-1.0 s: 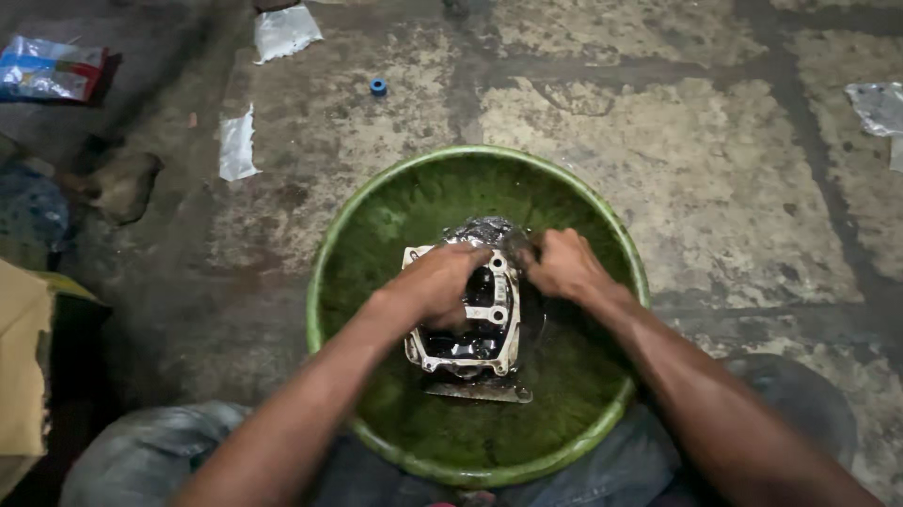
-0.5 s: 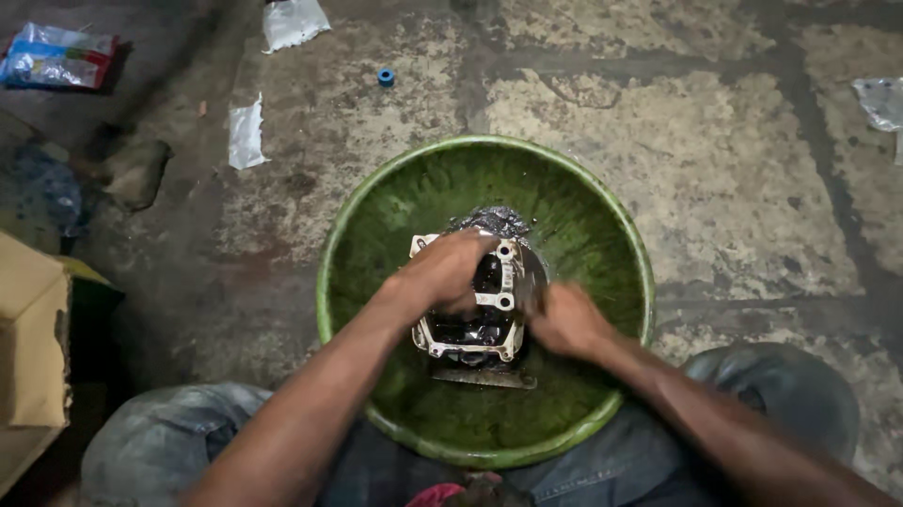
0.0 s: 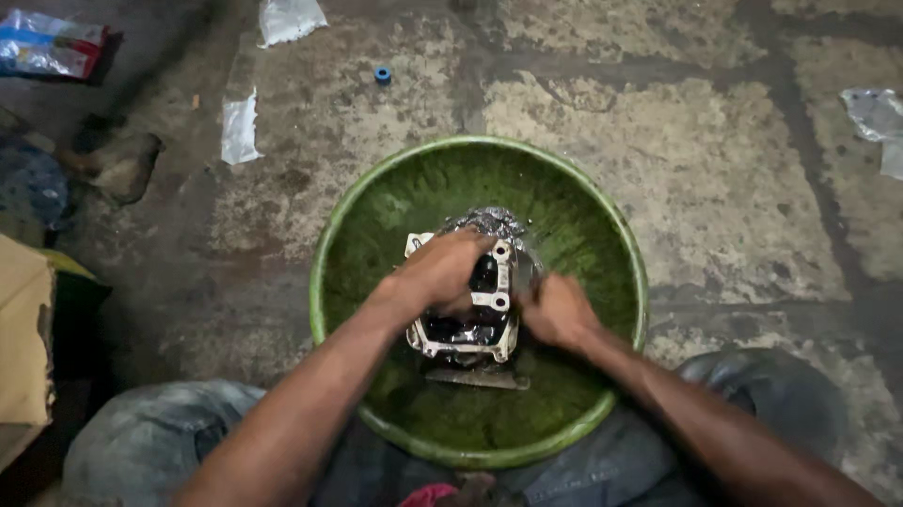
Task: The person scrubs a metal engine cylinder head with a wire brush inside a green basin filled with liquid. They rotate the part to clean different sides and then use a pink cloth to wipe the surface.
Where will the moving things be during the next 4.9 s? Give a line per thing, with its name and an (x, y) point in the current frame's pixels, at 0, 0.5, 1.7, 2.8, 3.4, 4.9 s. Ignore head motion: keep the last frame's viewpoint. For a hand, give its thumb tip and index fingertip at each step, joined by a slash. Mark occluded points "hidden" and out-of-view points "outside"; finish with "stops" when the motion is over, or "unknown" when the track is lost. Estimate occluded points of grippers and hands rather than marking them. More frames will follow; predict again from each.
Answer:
wire brush: (525, 282) (522, 260) (537, 274) hidden hidden hidden
stained pink cloth: (451, 494) (451, 494) (445, 492) (495, 201) (458, 216) (536, 195)
left hand: (454, 302)/(490, 239) (455, 305)/(489, 240) (422, 215)/(455, 207) (364, 198)/(471, 185) (409, 172)/(449, 179) (503, 168)/(500, 162)
right hand: (526, 298)/(529, 303) (526, 274)/(538, 281) (485, 502)/(486, 498) (481, 212)/(488, 211) (468, 276)/(457, 164) (551, 150)/(533, 130)

